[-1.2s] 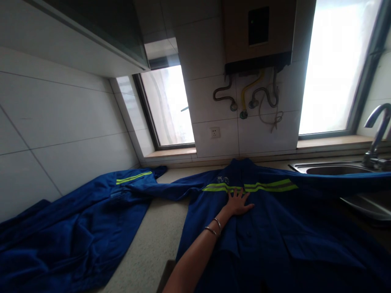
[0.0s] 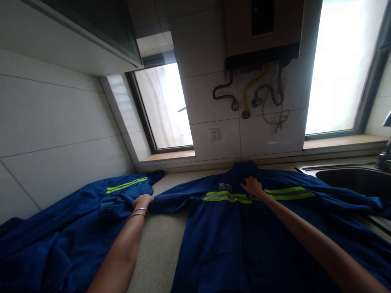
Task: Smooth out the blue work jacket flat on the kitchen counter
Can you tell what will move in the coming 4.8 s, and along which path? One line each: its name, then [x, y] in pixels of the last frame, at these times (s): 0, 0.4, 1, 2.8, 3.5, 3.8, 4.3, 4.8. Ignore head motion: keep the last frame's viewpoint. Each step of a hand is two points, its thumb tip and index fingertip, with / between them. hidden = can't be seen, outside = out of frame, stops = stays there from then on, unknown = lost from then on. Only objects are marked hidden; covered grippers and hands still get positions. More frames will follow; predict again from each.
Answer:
blue work jacket with yellow stripes: [260, 230] [260, 229] [254, 227] [260, 224] [258, 219] [259, 228] stops
left hand: [153, 193]/[150, 197] [147, 191]/[146, 194] [204, 183]/[206, 178] [236, 181]/[238, 158] [231, 145]/[225, 142] [238, 180]/[230, 172] [228, 190]/[227, 183] [150, 189]/[148, 199]
right hand: [242, 183]/[246, 183] [246, 183]/[247, 181] [237, 174]/[238, 172] [270, 144]/[268, 146] [258, 138]/[260, 133] [246, 170]/[252, 162] [235, 184]/[241, 178] [236, 183]/[241, 178]

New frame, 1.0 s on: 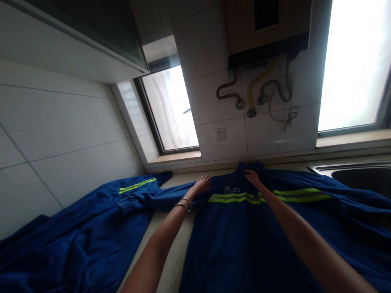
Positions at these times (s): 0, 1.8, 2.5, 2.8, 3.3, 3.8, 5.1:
blue work jacket with yellow stripes: [263, 230] [269, 228] [267, 222] [268, 231] [266, 228] [265, 231] [263, 233]
left hand: [210, 184]/[212, 178] [243, 182]/[244, 158] [237, 144]/[230, 142] [244, 181]/[236, 172] [235, 191]/[233, 184] [157, 190]/[156, 199] [133, 193]/[120, 192]
right hand: [244, 174]/[245, 172] [278, 144]/[276, 145] [265, 137]/[267, 131] [253, 171]/[259, 162] [242, 185]/[248, 179] stops

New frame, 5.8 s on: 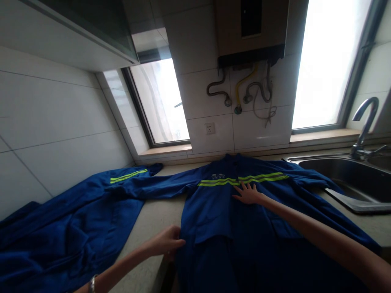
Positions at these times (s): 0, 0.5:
blue work jacket with yellow stripes: [247, 216] [252, 225]
left hand: [186, 244]/[184, 247] outside/[187, 280]

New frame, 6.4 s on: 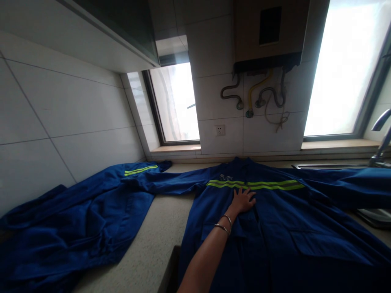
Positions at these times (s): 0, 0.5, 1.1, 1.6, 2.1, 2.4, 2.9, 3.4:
left hand: [257, 200]/[256, 193] [257, 201]/[257, 193] [258, 202]/[257, 193] [263, 205]/[268, 204] [167, 180]/[166, 188] [167, 180]/[167, 182] [171, 182]/[169, 182] [223, 184]/[222, 187]

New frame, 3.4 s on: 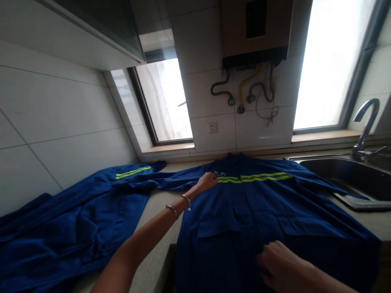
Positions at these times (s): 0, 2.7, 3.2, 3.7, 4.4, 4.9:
left hand: [217, 180]/[215, 184] [247, 189]/[248, 188] [250, 189]/[248, 189] [248, 185]/[247, 188] [256, 192]/[255, 186] [260, 194]/[254, 184]

